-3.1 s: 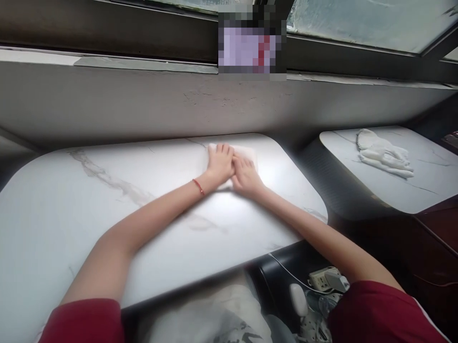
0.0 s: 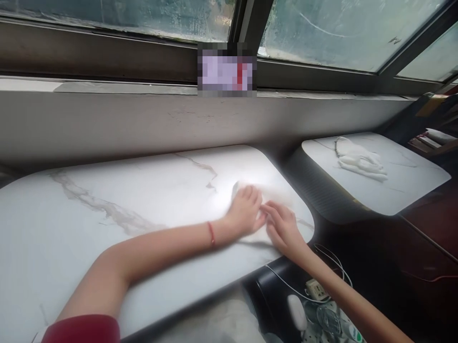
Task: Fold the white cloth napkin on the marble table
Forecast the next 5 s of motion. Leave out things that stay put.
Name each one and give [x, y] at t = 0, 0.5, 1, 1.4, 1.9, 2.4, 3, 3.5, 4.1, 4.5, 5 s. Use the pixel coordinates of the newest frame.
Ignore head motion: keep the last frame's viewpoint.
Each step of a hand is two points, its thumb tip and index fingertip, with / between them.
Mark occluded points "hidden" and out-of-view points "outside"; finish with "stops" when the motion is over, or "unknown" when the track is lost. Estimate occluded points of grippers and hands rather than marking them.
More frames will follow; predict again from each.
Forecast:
white cloth napkin: [262, 212] [215, 164] [218, 174] [222, 247] [185, 192] [159, 174] [155, 249] [95, 259] [74, 199] [45, 203] [35, 278]
left hand: [265, 213]/[258, 192] [215, 162]/[211, 154] [217, 172]/[214, 163] [218, 250]/[219, 221] [181, 191]/[179, 177] [158, 175]/[154, 165] [132, 261]/[141, 226] [74, 273]/[77, 239] [65, 207]/[60, 190] [24, 210]/[28, 195] outside/[6, 284]
right hand: [269, 223]/[256, 206] [220, 166]/[212, 161] [221, 174]/[216, 171] [221, 258]/[214, 243] [185, 194]/[181, 188] [161, 174]/[160, 172] [139, 264]/[134, 247] [72, 276]/[73, 252] [70, 201]/[71, 195] [36, 206]/[38, 199] [17, 290]/[27, 274]

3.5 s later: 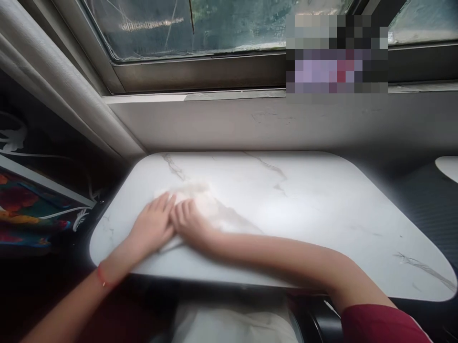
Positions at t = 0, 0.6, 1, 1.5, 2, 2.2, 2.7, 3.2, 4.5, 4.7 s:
white cloth napkin: [185, 213] [174, 171] [160, 169] [155, 212] [158, 227] [166, 201] [198, 170] [228, 244] [237, 165] [238, 172]
left hand: [174, 217]/[176, 197] [170, 174]/[167, 163] [152, 171]/[153, 163] [142, 210]/[144, 210] [145, 225]/[148, 217] [157, 203]/[157, 201] [194, 169]/[193, 167] [223, 206]/[217, 213] [229, 158]/[231, 156] [232, 166]/[233, 164]
right hand: [174, 218]/[175, 204] [173, 171]/[172, 168] [157, 170]/[156, 166] [149, 215]/[151, 208] [148, 232]/[151, 220] [164, 208]/[166, 204] [199, 172]/[199, 169] [227, 239]/[221, 226] [243, 164]/[236, 161] [244, 174]/[239, 170]

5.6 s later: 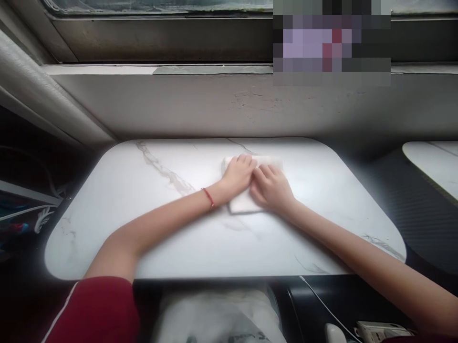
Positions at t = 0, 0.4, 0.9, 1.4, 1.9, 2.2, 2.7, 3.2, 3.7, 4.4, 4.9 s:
white cloth napkin: [252, 183] [257, 153] [257, 154] [285, 189] [302, 198] [291, 163] [298, 149] [334, 186] [321, 202] [267, 157] [299, 228]
left hand: [249, 171]/[249, 168] [252, 139]/[250, 138] [250, 146]/[250, 136] [283, 185]/[280, 163] [306, 205]/[296, 173] [298, 169]/[289, 150] [301, 154]/[292, 140] [337, 195]/[326, 170] [326, 214]/[319, 182] [271, 164]/[262, 143] [297, 242]/[293, 205]
right hand: [253, 181]/[251, 180] [254, 150]/[251, 137] [254, 152]/[249, 139] [286, 192]/[277, 170] [308, 201]/[294, 178] [298, 168]/[286, 153] [304, 152]/[290, 142] [339, 190]/[324, 171] [330, 207]/[314, 185] [272, 159]/[261, 147] [303, 237]/[294, 209]

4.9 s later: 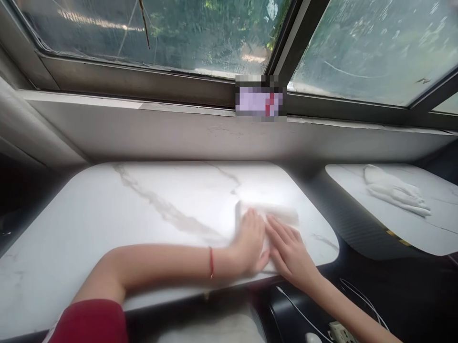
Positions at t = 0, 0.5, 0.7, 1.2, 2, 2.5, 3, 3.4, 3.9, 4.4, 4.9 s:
white cloth napkin: [267, 236] [233, 187] [225, 178] [221, 174] [216, 248] [193, 193] [181, 180] [179, 188] [150, 231] [136, 184] [112, 180]
left hand: [267, 249]/[261, 217] [236, 195]/[229, 177] [227, 185]/[220, 168] [223, 181]/[217, 166] [219, 251]/[214, 223] [194, 197]/[189, 175] [178, 184]/[175, 166] [176, 194]/[173, 175] [143, 240]/[138, 213] [134, 189]/[127, 173] [107, 181]/[105, 169]
right hand: [271, 244]/[261, 219] [237, 191]/[228, 179] [228, 181]/[220, 171] [225, 178]/[217, 168] [219, 253]/[204, 231] [193, 193]/[187, 183] [178, 180]/[173, 172] [177, 191]/[171, 181] [142, 241]/[134, 221] [133, 187]/[127, 179] [111, 177]/[103, 172]

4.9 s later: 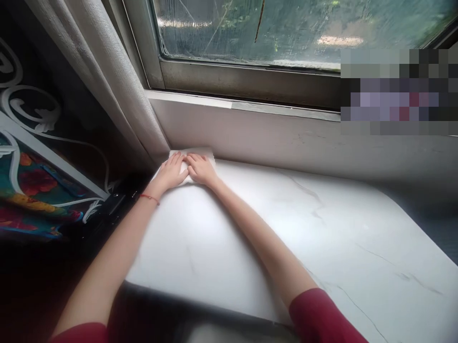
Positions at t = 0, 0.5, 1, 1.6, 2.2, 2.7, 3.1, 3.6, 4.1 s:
white cloth napkin: [190, 168] [178, 202] [167, 235] [219, 174] [219, 175] [241, 236] [253, 217] [275, 185] [274, 185]
left hand: [188, 169]/[186, 156] [164, 206]/[169, 188] [152, 230]/[158, 216] [214, 169]/[212, 157] [215, 173]/[212, 160] [233, 236]/[232, 212] [252, 217]/[250, 194] [274, 186]/[273, 170] [273, 186]/[271, 171]
right hand: [192, 166]/[184, 160] [168, 205]/[170, 191] [152, 247]/[157, 219] [214, 177]/[212, 166] [215, 179]/[212, 168] [237, 245]/[231, 216] [255, 226]/[246, 203] [275, 190]/[268, 175] [275, 189]/[267, 176]

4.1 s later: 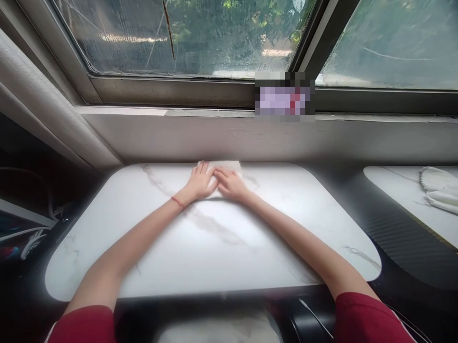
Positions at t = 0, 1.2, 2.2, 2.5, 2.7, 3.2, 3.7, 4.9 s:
white cloth napkin: [218, 180] [273, 192] [295, 205] [340, 244] [329, 221] [276, 175] [286, 208] [239, 175]
left hand: [217, 181]/[215, 168] [269, 194]/[265, 178] [298, 207]/[291, 188] [338, 250]/[331, 221] [328, 226]/[322, 203] [276, 177]/[272, 165] [282, 212]/[282, 193] [232, 179]/[234, 168]
right hand: [218, 184]/[212, 173] [271, 197]/[262, 183] [303, 209]/[291, 194] [346, 250]/[332, 227] [333, 224]/[321, 208] [279, 176]/[270, 168] [289, 212]/[280, 197] [237, 179]/[233, 171]

